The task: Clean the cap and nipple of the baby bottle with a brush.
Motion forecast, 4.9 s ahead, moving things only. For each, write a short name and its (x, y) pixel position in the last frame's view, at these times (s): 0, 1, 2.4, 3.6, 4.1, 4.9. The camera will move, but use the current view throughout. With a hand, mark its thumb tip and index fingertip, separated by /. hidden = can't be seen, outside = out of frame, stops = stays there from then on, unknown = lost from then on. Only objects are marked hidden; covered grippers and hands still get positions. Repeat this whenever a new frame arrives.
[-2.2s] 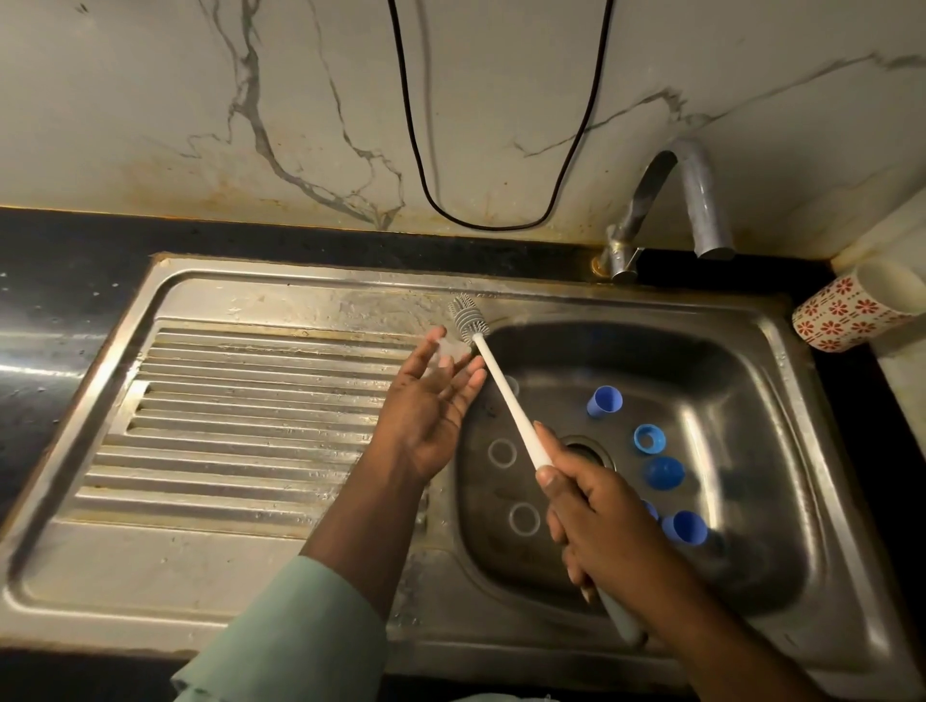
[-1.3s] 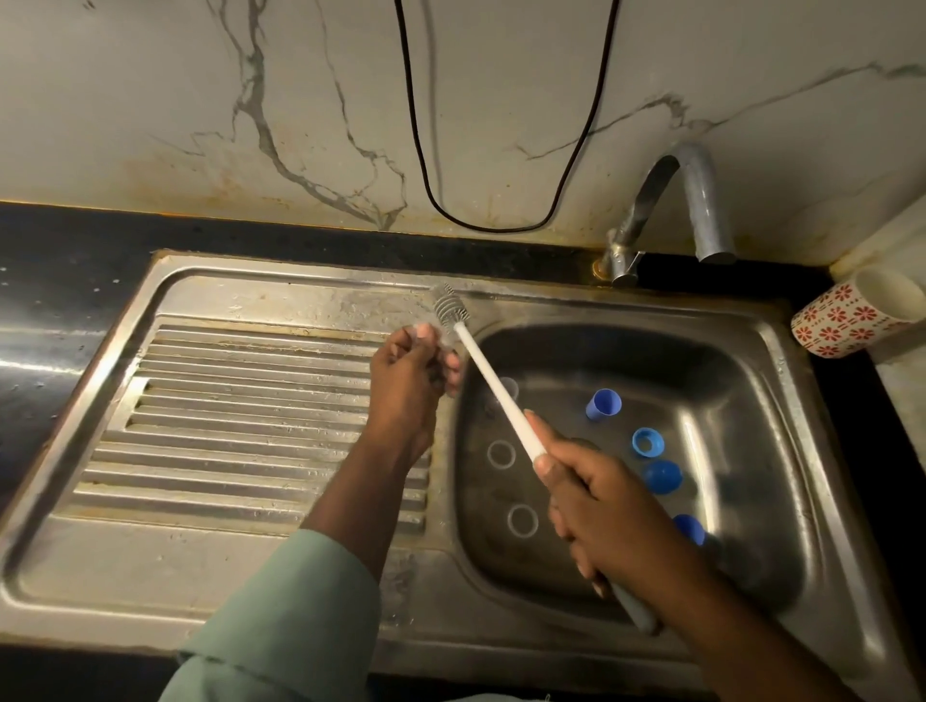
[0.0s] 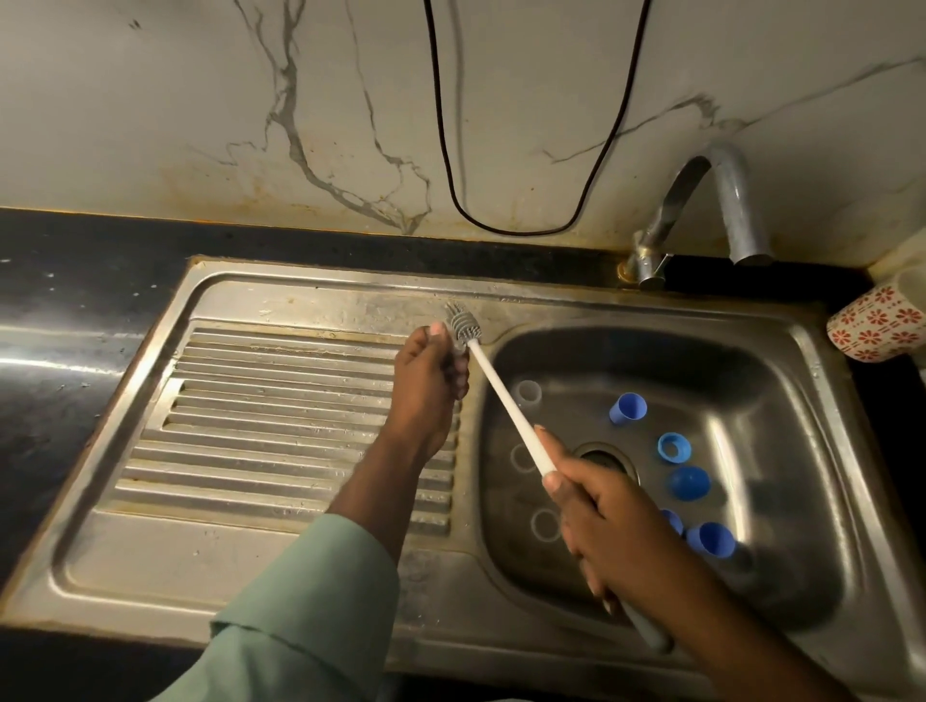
white and grey bottle brush: (547, 468) (535, 449) (543, 441) (560, 465) (562, 493) (604, 506)
clear silicone bottle nipple: (454, 342) (437, 337) (469, 346) (474, 316) (455, 327) (478, 344)
left hand: (434, 329)/(453, 347) (421, 328)/(445, 342) (480, 332)/(494, 337) (462, 319)/(483, 306) (452, 317)/(474, 312) (461, 318)/(489, 360)
right hand: (542, 471)/(523, 432) (537, 458)/(518, 418) (545, 450)/(532, 405) (553, 465)/(542, 414) (553, 489)/(538, 453) (594, 497)/(572, 443)

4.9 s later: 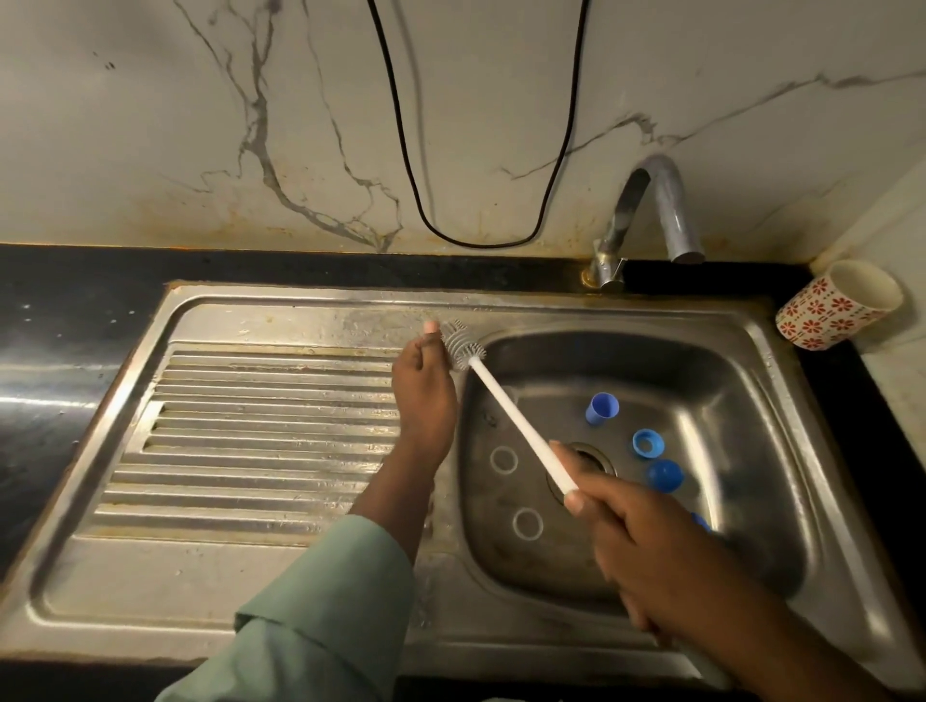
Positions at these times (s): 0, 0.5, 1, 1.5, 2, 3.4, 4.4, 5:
white and grey bottle brush: (567, 488) (573, 492) (577, 518) (626, 515) (705, 554) (663, 501) (716, 478) (727, 485)
clear silicone bottle nipple: (449, 349) (449, 356) (466, 364) (499, 366) (543, 382) (541, 389) hidden hidden
clear silicone bottle nipple: hidden hidden hidden hidden (602, 519) (602, 519) (602, 519) (603, 495)
left hand: (431, 324)/(460, 364) (430, 341)/(460, 350) (457, 346)/(482, 348) (480, 343)/(519, 361) (528, 355)/(572, 372) (545, 388)/(546, 377) (592, 544)/(600, 500) (594, 498)/(587, 494)
right hand: (558, 481)/(536, 432) (563, 493)/(540, 445) (570, 524)/(552, 468) (627, 515)/(606, 488) (702, 545)/(676, 501) (678, 513)/(651, 464) (725, 484)/(702, 447) (736, 491)/(714, 452)

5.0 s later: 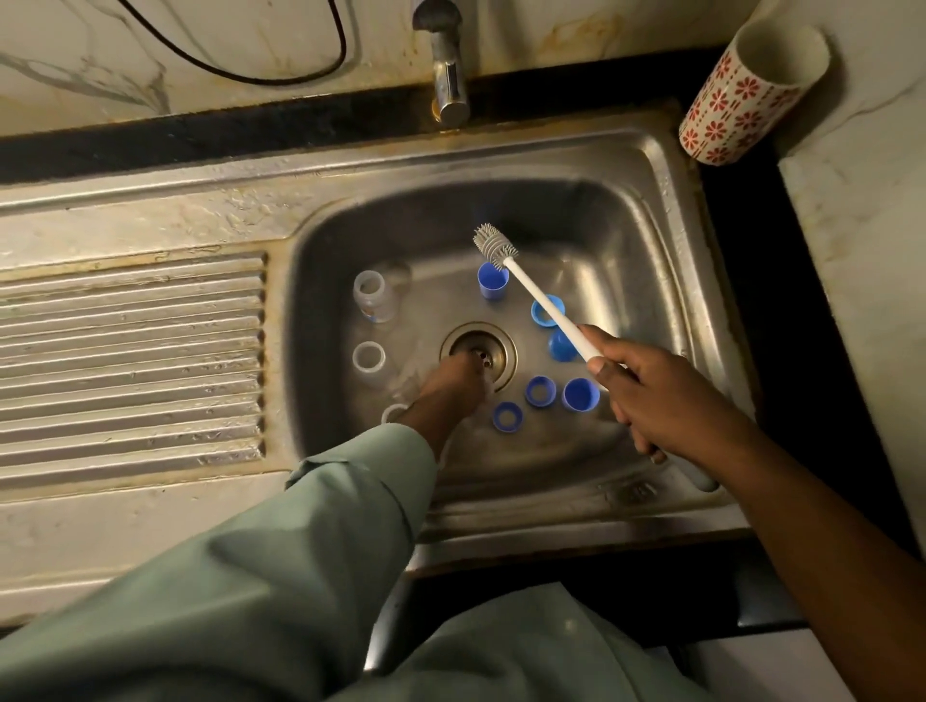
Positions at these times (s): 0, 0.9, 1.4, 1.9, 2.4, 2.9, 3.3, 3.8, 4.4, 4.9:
white and grey bottle brush: (586, 350) (569, 332) (569, 326) (548, 347) (544, 331) (525, 322) (537, 321) (538, 347) (551, 366) (540, 376)
clear silicone bottle nipple: (485, 376) (342, 327) (328, 329) (333, 324) (342, 316) (326, 348) (352, 347) (349, 344) (361, 355) (310, 332)
left hand: (483, 380)/(480, 376) (329, 309)/(346, 330) (317, 286)/(338, 326) (320, 286)/(341, 328) (348, 293)/(357, 321) (346, 316)/(343, 340) (360, 318)/(359, 341) (357, 313)/(353, 339) (367, 321)/(374, 352) (280, 258)/(319, 309)
right hand: (593, 356)/(575, 314) (615, 347)/(597, 303) (618, 345)/(595, 296) (575, 374)/(565, 354) (558, 352)/(556, 333) (554, 330)/(530, 302) (564, 337)/(547, 301) (540, 371)/(538, 343) (555, 378)/(559, 346) (533, 394)/(521, 369)

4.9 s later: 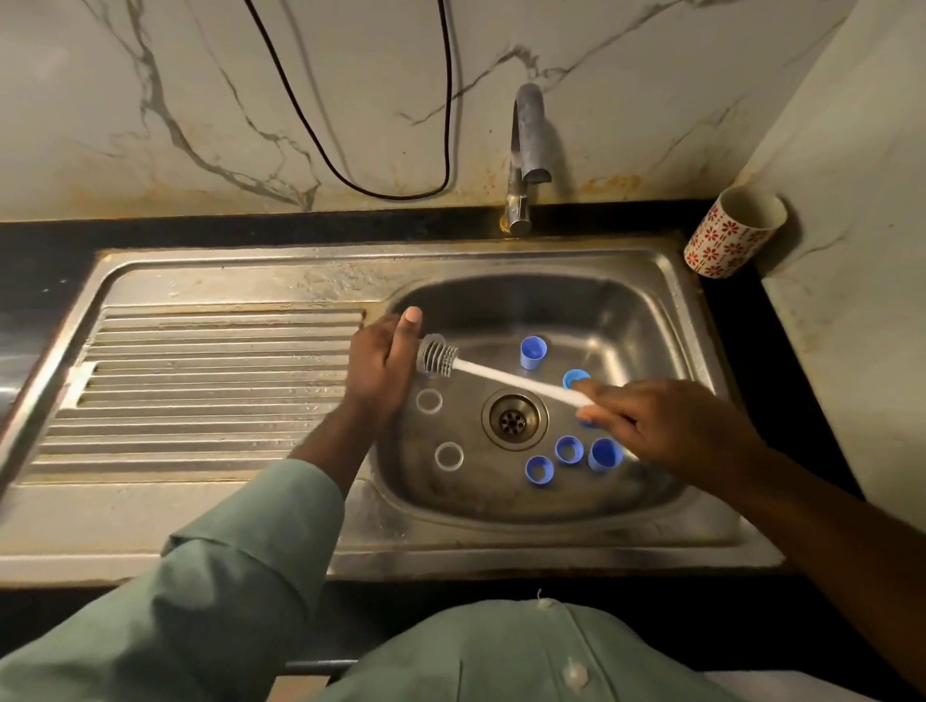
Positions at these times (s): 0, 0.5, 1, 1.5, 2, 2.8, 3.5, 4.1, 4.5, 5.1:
white and grey bottle brush: (584, 402) (591, 429) (617, 396) (540, 416) (521, 413) (542, 422) (544, 444) (537, 431) (529, 432) (539, 433)
clear silicone bottle nipple: (424, 355) (427, 354) (333, 323) (418, 311) (429, 319) (438, 319) (417, 331) (429, 324) (420, 317) (421, 331)
left hand: (410, 305)/(417, 347) (411, 306)/(418, 353) (322, 280)/(329, 304) (404, 293)/(419, 297) (416, 311)/(433, 315) (434, 311)/(435, 299) (419, 326)/(418, 309) (435, 322)/(416, 299) (425, 317)/(412, 300) (403, 313)/(431, 320)
right hand: (581, 411)/(568, 400) (592, 413)/(581, 432) (626, 405)/(608, 401) (536, 424)/(512, 375) (514, 416)/(493, 372) (530, 420)/(508, 377) (531, 439)/(503, 393) (526, 430)/(504, 382) (519, 433)/(498, 377) (528, 439)/(509, 377)

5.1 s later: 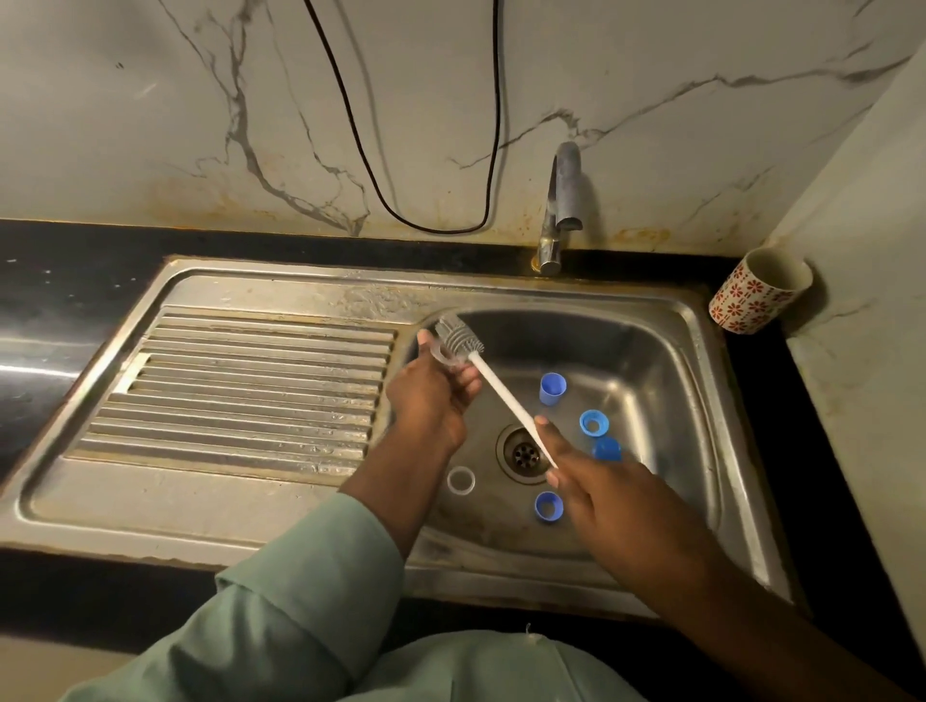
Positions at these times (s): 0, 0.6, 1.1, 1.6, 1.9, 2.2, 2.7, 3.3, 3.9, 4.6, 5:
white and grey bottle brush: (551, 460) (531, 461) (541, 474) (568, 463) (568, 485) (557, 481) (541, 469) (523, 456) (508, 463) (516, 483) (520, 445)
clear silicone bottle nipple: (449, 355) (443, 366) (440, 363) (460, 368) (454, 371) (443, 358) (432, 342) (457, 340) (449, 341) (422, 351) (453, 343)
left hand: (434, 336)/(459, 344) (438, 365)/(453, 370) (427, 348)/(452, 362) (445, 357)/(454, 345) (448, 352)/(457, 357) (435, 342)/(451, 345) (422, 335)/(447, 336) (443, 334)/(471, 332) (447, 328)/(460, 339) (393, 321)/(431, 343) (428, 318)/(458, 343)
right hand: (540, 465)/(527, 404) (528, 467)/(509, 408) (537, 482)/(511, 427) (565, 460)/(546, 420) (563, 479)/(546, 447) (551, 478)/(524, 439) (533, 464)/(506, 439) (509, 454)/(493, 419) (503, 461)/(503, 402) (504, 470)/(484, 449) (512, 446)/(500, 411)

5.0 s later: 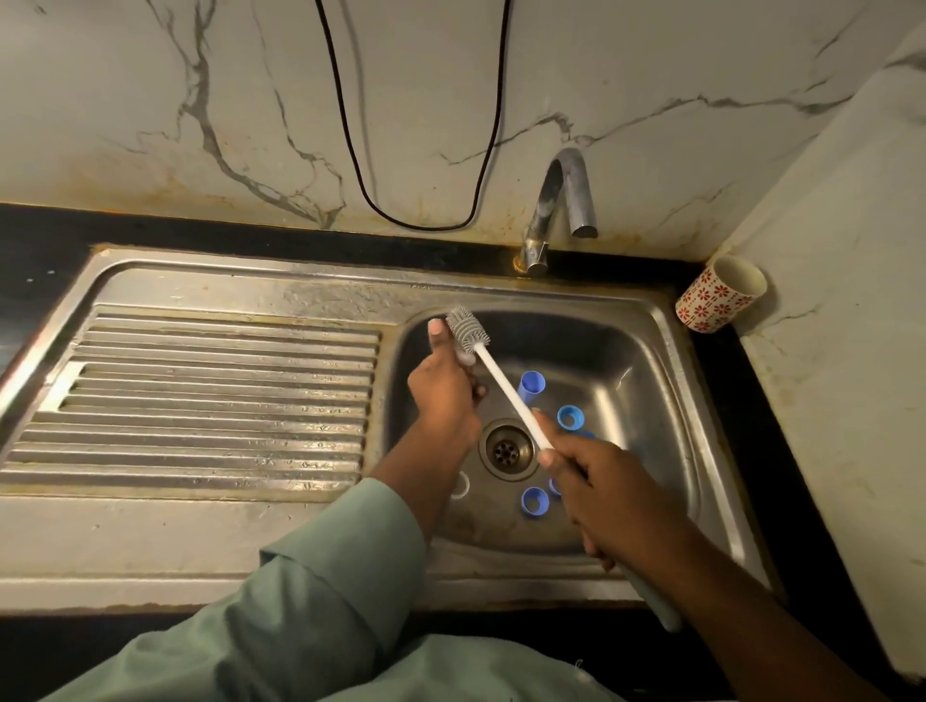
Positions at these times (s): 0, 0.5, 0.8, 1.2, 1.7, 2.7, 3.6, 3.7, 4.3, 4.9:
white and grey bottle brush: (550, 453) (530, 466) (533, 434) (540, 445) (544, 453) (530, 451) (539, 475) (531, 451) (527, 464) (530, 471)
clear silicone bottle nipple: (462, 349) (428, 327) (462, 339) (457, 335) (449, 326) (444, 338) (420, 356) (447, 344) stops
left hand: (435, 322)/(467, 348) (424, 318)/(439, 316) (451, 326)/(471, 326) (448, 330)/(470, 328) (440, 331)/(464, 327) (433, 322)/(448, 336) (382, 301)/(420, 333) (416, 306)/(447, 341) (438, 332)/(445, 331) (443, 336)/(452, 339)
right hand: (544, 455)/(526, 420) (529, 469)/(514, 432) (526, 442)/(517, 398) (532, 447)/(522, 403) (542, 450)/(520, 425) (526, 456)/(512, 398) (528, 474)/(504, 433) (531, 455)/(509, 414) (523, 466)/(506, 422) (521, 466)/(508, 409)

